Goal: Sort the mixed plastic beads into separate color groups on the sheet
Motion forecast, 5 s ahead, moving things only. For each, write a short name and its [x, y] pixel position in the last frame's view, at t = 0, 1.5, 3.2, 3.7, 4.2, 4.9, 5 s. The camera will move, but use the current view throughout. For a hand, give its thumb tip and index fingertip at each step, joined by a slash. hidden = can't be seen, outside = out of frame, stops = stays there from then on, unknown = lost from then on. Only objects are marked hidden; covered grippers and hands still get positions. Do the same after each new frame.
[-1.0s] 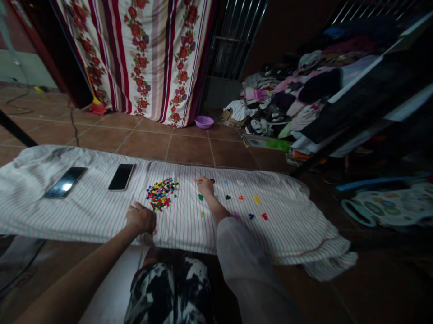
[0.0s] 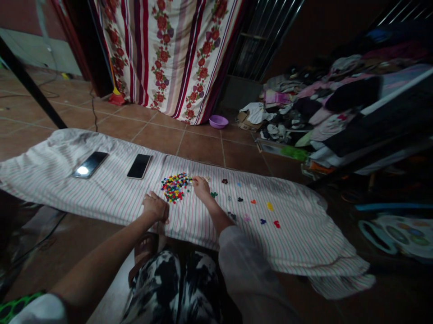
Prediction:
peach bead: hidden hidden [189, 185] [200, 180] [210, 178] stops
right hand: [196, 183]/[191, 179] [190, 180]/[183, 171] [189, 187]/[186, 185] [201, 178]/[199, 178] [212, 180]/[209, 177] stops

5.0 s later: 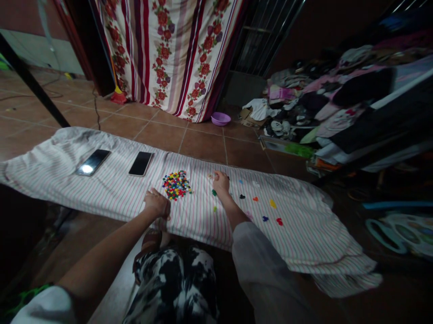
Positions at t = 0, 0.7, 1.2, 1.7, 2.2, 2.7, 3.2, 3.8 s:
right hand: [216, 178]/[212, 173] [182, 177]/[174, 173] [193, 186]/[185, 182] [190, 179]/[184, 177] [187, 179]/[182, 177] [188, 179]/[185, 178] [187, 177]/[183, 176] [185, 175]/[183, 175]

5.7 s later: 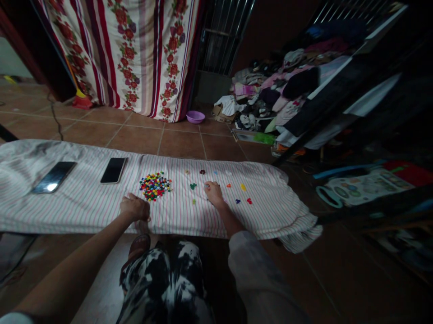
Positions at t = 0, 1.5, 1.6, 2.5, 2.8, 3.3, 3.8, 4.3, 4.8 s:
gray bead: hidden hidden hidden hidden hidden [163, 175] [169, 176] [196, 179] [207, 188]
right hand: [207, 188]/[204, 185] [207, 189]/[204, 183] [206, 189]/[204, 183] [167, 180]/[163, 180] [164, 177]/[161, 178] [165, 176]/[162, 176] [167, 172]/[170, 171] [196, 178]/[195, 176] [210, 191]/[207, 189]

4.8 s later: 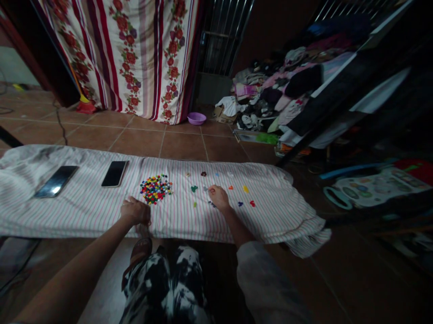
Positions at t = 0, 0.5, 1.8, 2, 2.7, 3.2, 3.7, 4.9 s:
peach bead: hidden hidden hidden hidden [170, 189] [171, 188] [183, 177] [188, 173]
right hand: [212, 193]/[208, 191] [210, 193]/[207, 188] [174, 187]/[170, 188] [173, 188]/[169, 187] [175, 192]/[170, 191] [176, 190]/[172, 189] [187, 179]/[183, 178] [194, 174]/[189, 172]

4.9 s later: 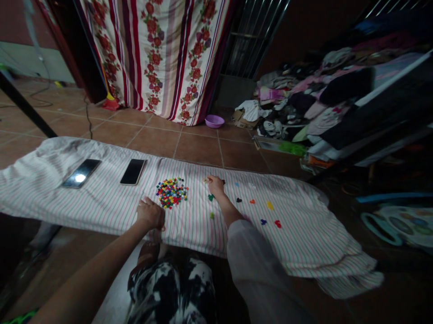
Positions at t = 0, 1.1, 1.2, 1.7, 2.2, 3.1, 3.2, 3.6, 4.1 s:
light green bead: hidden hidden hidden hidden hidden [179, 196] [182, 200] [211, 210] [213, 215]

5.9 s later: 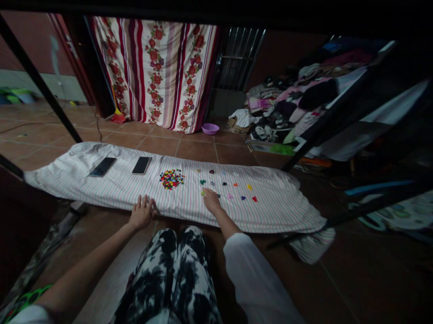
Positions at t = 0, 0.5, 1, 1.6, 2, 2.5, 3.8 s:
small plastic bead: hidden hidden hidden hidden hidden [174, 186] [205, 184]
left hand: [153, 212]/[151, 201] [160, 199]/[157, 191] [165, 198]/[164, 189] [163, 190]/[163, 189] stops
right hand: [205, 197]/[201, 191] [204, 193]/[198, 190] [177, 192]/[174, 190] [173, 190]/[172, 188] [173, 190]/[172, 189] [175, 188]/[174, 187] [206, 186]/[204, 184]

